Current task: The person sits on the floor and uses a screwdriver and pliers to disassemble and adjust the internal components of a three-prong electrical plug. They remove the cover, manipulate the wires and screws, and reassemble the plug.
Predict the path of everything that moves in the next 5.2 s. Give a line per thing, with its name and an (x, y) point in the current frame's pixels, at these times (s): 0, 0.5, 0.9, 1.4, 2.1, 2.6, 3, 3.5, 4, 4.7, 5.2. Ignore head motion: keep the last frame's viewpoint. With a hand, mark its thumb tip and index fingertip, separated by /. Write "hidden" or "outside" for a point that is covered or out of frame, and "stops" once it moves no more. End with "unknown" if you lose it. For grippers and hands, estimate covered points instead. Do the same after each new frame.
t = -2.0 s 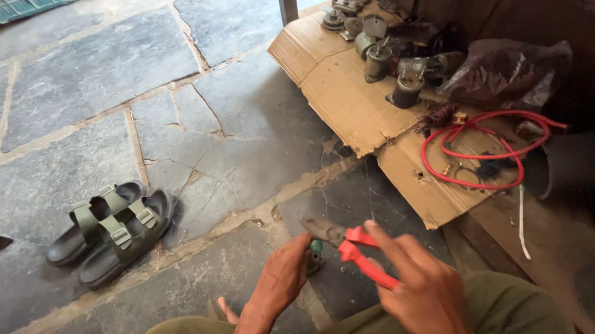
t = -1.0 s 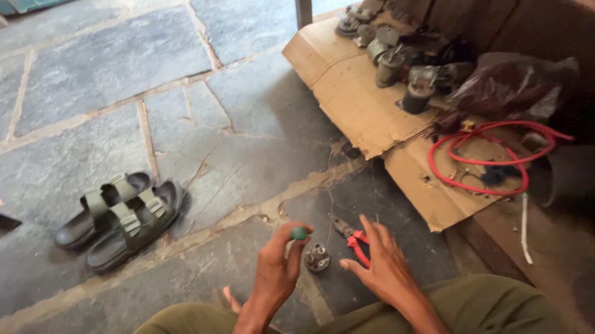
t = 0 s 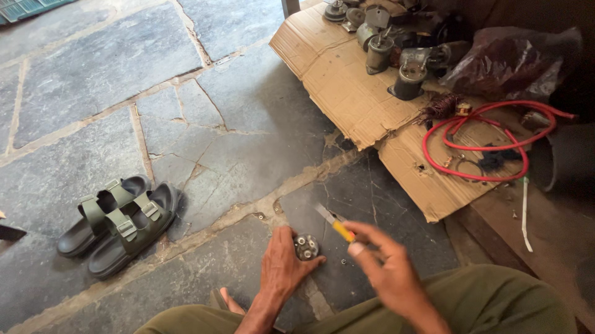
red-handled pliers: (357, 236) (357, 236) (357, 236) (357, 236) (367, 231) (346, 252) (317, 274) (313, 281) (319, 275) (332, 266) (330, 264)
green and yellow screwdriver: (348, 234) (324, 266) (332, 263) (363, 239) (331, 254) stops
round metal plug with prongs: (305, 248) (306, 247) (309, 247) (317, 247) (322, 236) (280, 229) (279, 228) (285, 237) (286, 235) (287, 233) (281, 234)
left hand: (320, 260)/(294, 236) (315, 261)/(300, 234) (323, 263)/(302, 235) (334, 259)/(313, 223) (335, 234)/(321, 211) (304, 237)/(286, 216) (293, 240)/(283, 213) (298, 245)/(290, 220) (297, 249)/(290, 221) (294, 239)/(288, 216) (293, 234)/(284, 216)
right hand: (357, 247)/(351, 223) (334, 283)/(328, 261) (340, 270)/(337, 256) (375, 256)/(377, 240) (379, 247)/(395, 224) (346, 266)/(339, 241) (334, 294)/(327, 276) (337, 302)/(327, 286) (337, 286)/(336, 264) (341, 285)/(337, 269) (346, 269)/(342, 252)

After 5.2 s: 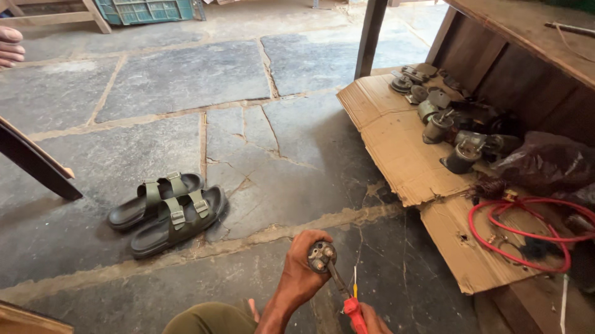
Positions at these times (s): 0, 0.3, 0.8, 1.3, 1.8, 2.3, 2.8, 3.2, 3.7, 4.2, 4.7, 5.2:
red-handled pliers: (350, 302) (347, 305) (352, 304) (347, 309) (350, 309) (350, 309) (354, 308) (353, 310) (349, 307) (350, 309) (345, 315) (343, 315)
right hand: (356, 314)/(355, 295) (340, 316)/(339, 301) (354, 327)/(359, 309) (343, 330)/(339, 317) (338, 328)/(333, 315) (342, 329)/(336, 316) (348, 329)/(343, 317) (349, 331)/(345, 317) outside/(336, 328) (342, 330)/(332, 320) outside/(336, 321) outside

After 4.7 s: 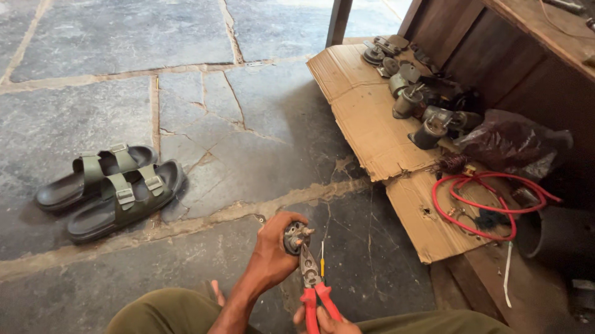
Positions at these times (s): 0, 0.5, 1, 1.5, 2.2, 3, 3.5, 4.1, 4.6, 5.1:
red-handled pliers: (314, 289) (313, 289) (312, 290) (317, 288) (313, 292) (328, 278) (338, 272) (336, 264) (334, 268) (348, 259)
round metal plug with prongs: (297, 238) (298, 237) (298, 240) (294, 238) (288, 238) (293, 237) (292, 242) (287, 228) (294, 236) (290, 253)
left hand: (303, 240)/(302, 222) (305, 242)/(304, 224) (301, 243)/(306, 224) (297, 243)/(300, 224) (296, 243)/(294, 221) (293, 247)/(295, 220) (295, 261)/(291, 229) (297, 242)/(290, 213) (294, 250)/(295, 219) (283, 267)/(280, 240)
right hand: (320, 309)/(305, 296) (315, 314)/(300, 311) (314, 313)/(303, 302) (314, 311)/(308, 297) (312, 316)/(292, 313) (340, 315)/(337, 270) (360, 303)/(350, 266) (334, 295)/(334, 257) (341, 300)/(336, 264) (355, 284)/(359, 262)

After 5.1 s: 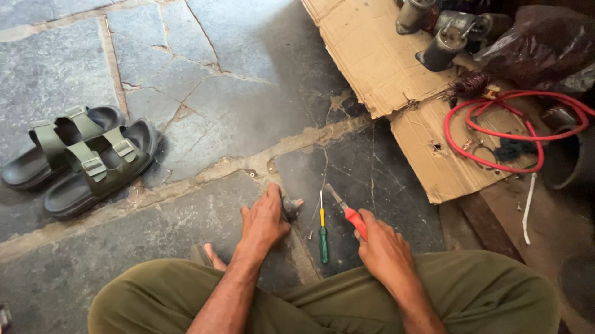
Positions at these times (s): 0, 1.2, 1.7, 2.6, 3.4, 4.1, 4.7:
red-handled pliers: (351, 213) (366, 209) stops
green and yellow screwdriver: (323, 228) (344, 210) (323, 230) (321, 218) (311, 213) (321, 213) (317, 224)
round metal plug with prongs: (289, 208) (295, 211) (293, 208) (296, 208) (298, 210) stops
left hand: (283, 222)/(277, 195) (298, 230)/(285, 195) (299, 227)/(281, 197) (288, 229)/(286, 193) (306, 224)/(289, 200) stops
right hand: (361, 234)/(365, 211) (342, 218)/(350, 217) (312, 245)/(328, 250) (322, 230)/(326, 222) (311, 228)/(322, 226) (317, 226)/(331, 219) (318, 235)/(324, 235)

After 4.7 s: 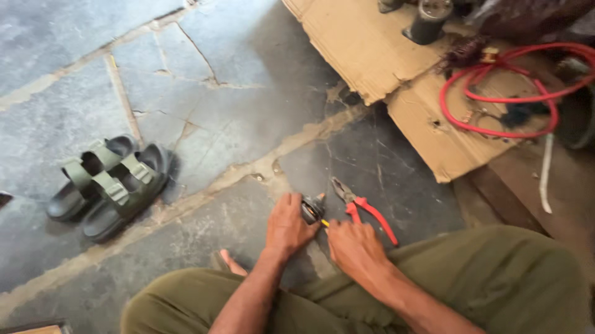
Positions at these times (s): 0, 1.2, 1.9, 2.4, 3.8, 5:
round metal plug with prongs: (311, 209) (294, 204) (299, 206) (300, 208) (300, 214) (308, 220)
left hand: (316, 222)/(299, 201) (305, 215)/(285, 192) (307, 215)/(285, 196) (306, 225)/(288, 205) (305, 234)/(289, 213) (315, 240)/(291, 215)
right hand: (330, 233)/(336, 233) (334, 240)/(335, 233) (332, 244)/(333, 228) (318, 229)/(331, 228) (333, 226)/(334, 211) (334, 241)/(335, 232)

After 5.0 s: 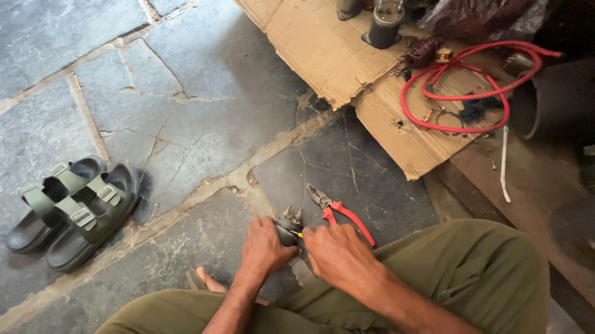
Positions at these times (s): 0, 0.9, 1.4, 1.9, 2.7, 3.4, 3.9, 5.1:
red-handled pliers: (337, 211) (337, 211) (337, 211) (337, 211) (337, 211) (332, 215) (331, 219) (339, 194)
green and yellow screwdriver: (299, 235) (309, 220) (310, 221) (310, 221) (320, 233) (263, 199) (275, 207) (282, 215)
left hand: (297, 250)/(271, 226) (291, 237)/(276, 216) (308, 234)/(285, 221) (308, 238)/(286, 220) (303, 244)/(308, 218) (273, 215)/(269, 202) (282, 222)/(282, 210) (284, 223)/(289, 214)
right hand: (314, 249)/(314, 241) (305, 231)/(312, 220) (318, 247)/(316, 241) (313, 234)/(322, 224) (314, 238)/(313, 218) (327, 232)/(340, 196) (327, 231)/(341, 207) (338, 187)/(328, 185)

